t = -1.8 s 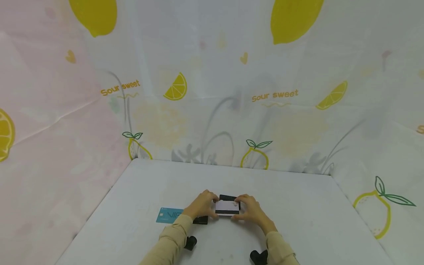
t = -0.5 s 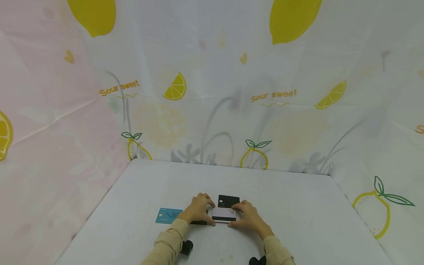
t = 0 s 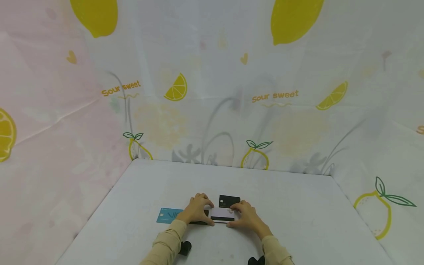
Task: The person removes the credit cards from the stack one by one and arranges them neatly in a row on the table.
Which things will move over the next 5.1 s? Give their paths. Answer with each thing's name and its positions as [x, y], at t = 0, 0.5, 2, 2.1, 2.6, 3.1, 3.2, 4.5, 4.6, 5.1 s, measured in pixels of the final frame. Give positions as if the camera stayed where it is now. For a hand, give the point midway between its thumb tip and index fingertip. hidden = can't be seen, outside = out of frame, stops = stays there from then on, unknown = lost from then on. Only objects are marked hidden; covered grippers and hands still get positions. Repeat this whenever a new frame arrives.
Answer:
left hand: [211, 217] [208, 218] [208, 220] [207, 220] [206, 221] [207, 221] [207, 221] [208, 221] [208, 221] [217, 199]
right hand: [225, 219] [222, 220] [223, 221] [222, 221] [221, 222] [223, 223] [223, 222] [223, 223] [223, 222] [234, 202]

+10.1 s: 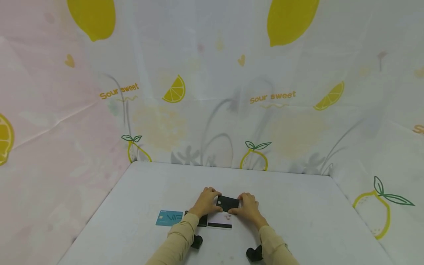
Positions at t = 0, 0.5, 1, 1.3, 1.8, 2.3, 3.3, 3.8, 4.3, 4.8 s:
plain black chip card: [228, 204] [228, 205] [228, 204] [229, 200] [230, 203] [236, 208] [244, 216] [243, 218] [242, 219] [244, 222]
left hand: [219, 204] [219, 204] [219, 205] [220, 203] [221, 205] [225, 211] [231, 217] [231, 219] [229, 220] [230, 224]
right hand: [230, 206] [231, 207] [232, 204] [232, 201] [234, 206] [240, 211] [247, 219] [247, 221] [246, 221] [246, 224]

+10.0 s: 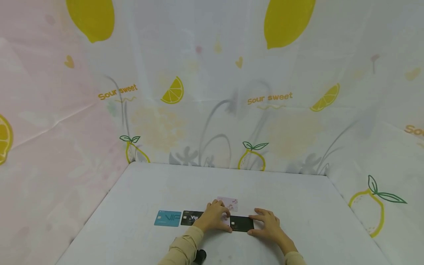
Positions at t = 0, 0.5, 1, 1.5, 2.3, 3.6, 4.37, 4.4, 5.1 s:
left hand: [227, 226] [228, 225] [219, 204] stops
right hand: [245, 226] [245, 225] [236, 206] [228, 208] stops

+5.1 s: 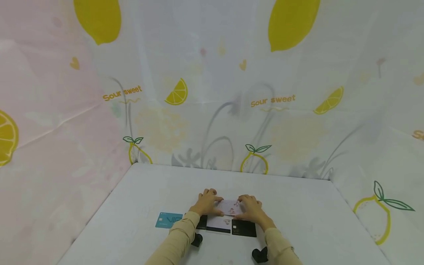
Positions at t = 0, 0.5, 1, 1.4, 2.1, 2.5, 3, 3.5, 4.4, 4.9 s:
pink floral card: [229, 207] [228, 208] [230, 207] [237, 207] [251, 211] [262, 214] [271, 217] [273, 223] [269, 227] [269, 226]
left hand: [220, 209] [220, 210] [222, 209] [229, 209] [241, 212] [252, 215] [260, 219] [261, 225] [258, 230] [257, 229]
right hand: [232, 211] [233, 211] [234, 210] [240, 211] [256, 215] [267, 218] [275, 222] [278, 228] [274, 232] [273, 231]

